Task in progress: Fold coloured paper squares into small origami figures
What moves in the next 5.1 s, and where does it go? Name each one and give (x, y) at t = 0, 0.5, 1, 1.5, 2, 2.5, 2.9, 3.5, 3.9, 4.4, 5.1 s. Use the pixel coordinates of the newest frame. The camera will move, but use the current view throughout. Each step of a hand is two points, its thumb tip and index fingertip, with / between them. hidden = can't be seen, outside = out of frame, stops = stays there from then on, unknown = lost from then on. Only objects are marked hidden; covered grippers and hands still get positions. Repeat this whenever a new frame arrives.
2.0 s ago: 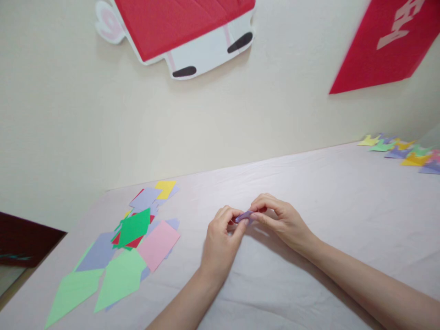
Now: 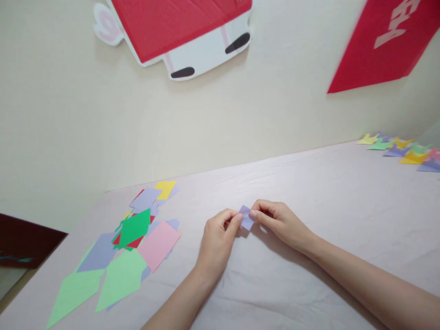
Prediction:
folded purple origami paper: (246, 217) (248, 233) (247, 234) (245, 240) (246, 242) (246, 241) (246, 241) stops
left hand: (243, 213)/(245, 227) (243, 253)/(256, 238) (246, 269)/(251, 246) (246, 277)/(250, 259) (250, 279)/(254, 250) (251, 278)/(254, 250) (252, 279)/(255, 251) (251, 276)/(255, 251) (251, 275)/(256, 246) (248, 275)/(252, 258) (248, 285)/(251, 260)
right hand: (249, 211)/(257, 224) (252, 216)/(247, 215) (253, 236)/(249, 241) (248, 233)/(254, 237) (247, 232)/(252, 236) (249, 232)/(252, 236) (250, 231)/(252, 236) (250, 229)/(252, 235) (254, 235)/(250, 234) (261, 229)/(249, 228) (255, 239)/(247, 226)

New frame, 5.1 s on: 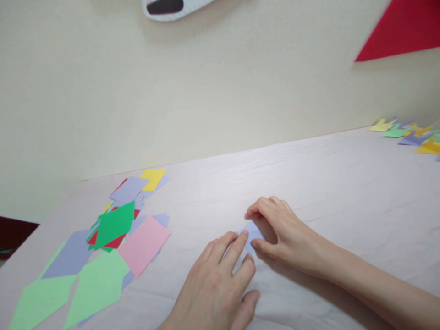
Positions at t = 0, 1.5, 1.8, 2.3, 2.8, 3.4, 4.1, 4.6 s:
folded purple origami paper: (250, 237) (251, 255) (248, 253) (247, 250) (248, 249) (247, 250) (248, 254) (249, 255)
left hand: (251, 291)/(254, 262) (249, 271)/(251, 261) (240, 255)/(243, 265) (237, 257)/(243, 262) (237, 258)/(243, 263) (238, 257)/(244, 258) (236, 264)/(247, 254) (237, 266)/(248, 254)
right hand: (259, 238)/(250, 223) (262, 256)/(251, 257) (258, 252)/(257, 260) (256, 248)/(259, 256) (255, 246)/(258, 254) (255, 244)/(257, 253) (259, 251)/(253, 250) (266, 245)/(251, 250)

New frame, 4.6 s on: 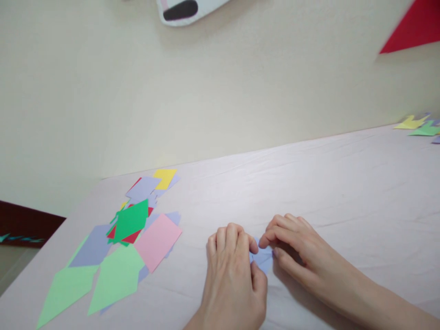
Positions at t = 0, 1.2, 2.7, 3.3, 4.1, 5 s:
folded purple origami paper: (261, 258) (255, 253) (263, 251) (262, 248) (266, 248) (266, 250)
left hand: (247, 268)/(259, 256) (253, 260)/(255, 245) (263, 282)/(270, 271) (266, 279)/(277, 266) (260, 279)/(277, 263) (255, 290)/(271, 280)
right hand: (277, 248)/(262, 253) (269, 264)/(264, 253) (272, 242)/(276, 249) (272, 241)/(275, 249) (280, 250)/(268, 241) (285, 243)/(271, 238)

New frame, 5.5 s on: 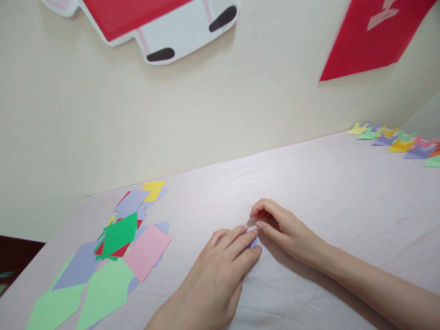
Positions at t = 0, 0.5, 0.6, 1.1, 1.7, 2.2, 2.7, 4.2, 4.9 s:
folded purple origami paper: (253, 237) (239, 250) (239, 250) (238, 246) (238, 246) (239, 247) (240, 245) (237, 246) (234, 248)
left hand: (236, 273)/(266, 257) (239, 259)/(238, 253) (239, 258)/(239, 258) (231, 246)/(233, 255) (230, 246)/(232, 253) (230, 245)/(232, 252) (228, 245)/(232, 251) (229, 249)/(237, 245) (233, 252)/(236, 245)
right hand: (261, 223)/(253, 221) (250, 247)/(245, 254) (249, 247)/(244, 254) (248, 245)/(251, 253) (246, 244)/(247, 249) (247, 244)/(248, 250) (248, 239)/(245, 245) (243, 248)/(238, 246) (245, 246)/(238, 245)

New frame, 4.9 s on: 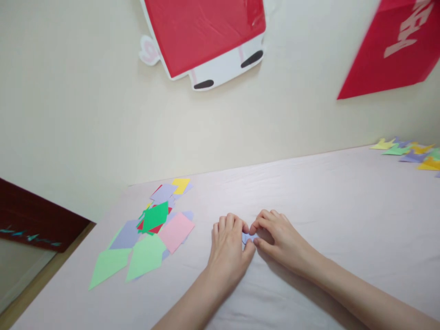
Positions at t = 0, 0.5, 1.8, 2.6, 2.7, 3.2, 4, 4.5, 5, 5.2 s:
folded purple origami paper: (247, 238) (247, 239) (255, 232) (262, 234) (261, 235) (256, 229) (254, 240) (259, 238) (259, 234) (256, 233)
left hand: (246, 241)/(250, 236) (234, 246)/(247, 233) (256, 225)/(256, 229) (256, 234)/(259, 239) (256, 233)/(259, 237) (250, 227)/(251, 232) (242, 245)/(259, 238) (253, 233)/(257, 237) (256, 229)/(255, 235) (254, 229)/(255, 232)
right hand: (258, 238)/(252, 236) (266, 237)/(253, 238) (255, 229)/(260, 235) (256, 228)/(258, 230) (256, 228)/(260, 232) (263, 225)/(267, 229) (261, 235)/(259, 242) (269, 230)/(262, 235) (262, 226)/(263, 233) (260, 227)/(262, 232)

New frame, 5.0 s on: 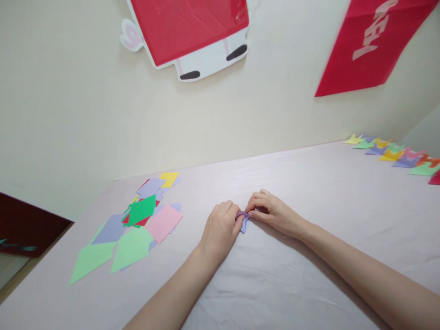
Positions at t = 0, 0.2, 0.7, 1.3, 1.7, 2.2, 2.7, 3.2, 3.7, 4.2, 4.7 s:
folded purple origami paper: (243, 220) (241, 219) (239, 220) (236, 220) (236, 218) (236, 217) (237, 218) (235, 217) (235, 199) (238, 209) (240, 209)
left hand: (241, 216)/(240, 221) (239, 216)/(240, 219) (239, 214)/(240, 217) (236, 208)/(241, 211) (238, 209)/(238, 213) (238, 212)/(238, 213) (236, 209)/(237, 213) (237, 206)/(237, 213) (235, 198)/(233, 192) (246, 214)/(247, 203) (246, 203)/(248, 206)
right hand: (246, 212)/(247, 218) (244, 213)/(246, 218) (242, 215)/(245, 217) (238, 213)/(242, 215) (237, 215)/(239, 213) (238, 214)/(239, 211) (240, 213)/(239, 212) (238, 210)/(239, 212) (242, 196)/(245, 201) (243, 204)/(236, 205) (243, 203)/(238, 205)

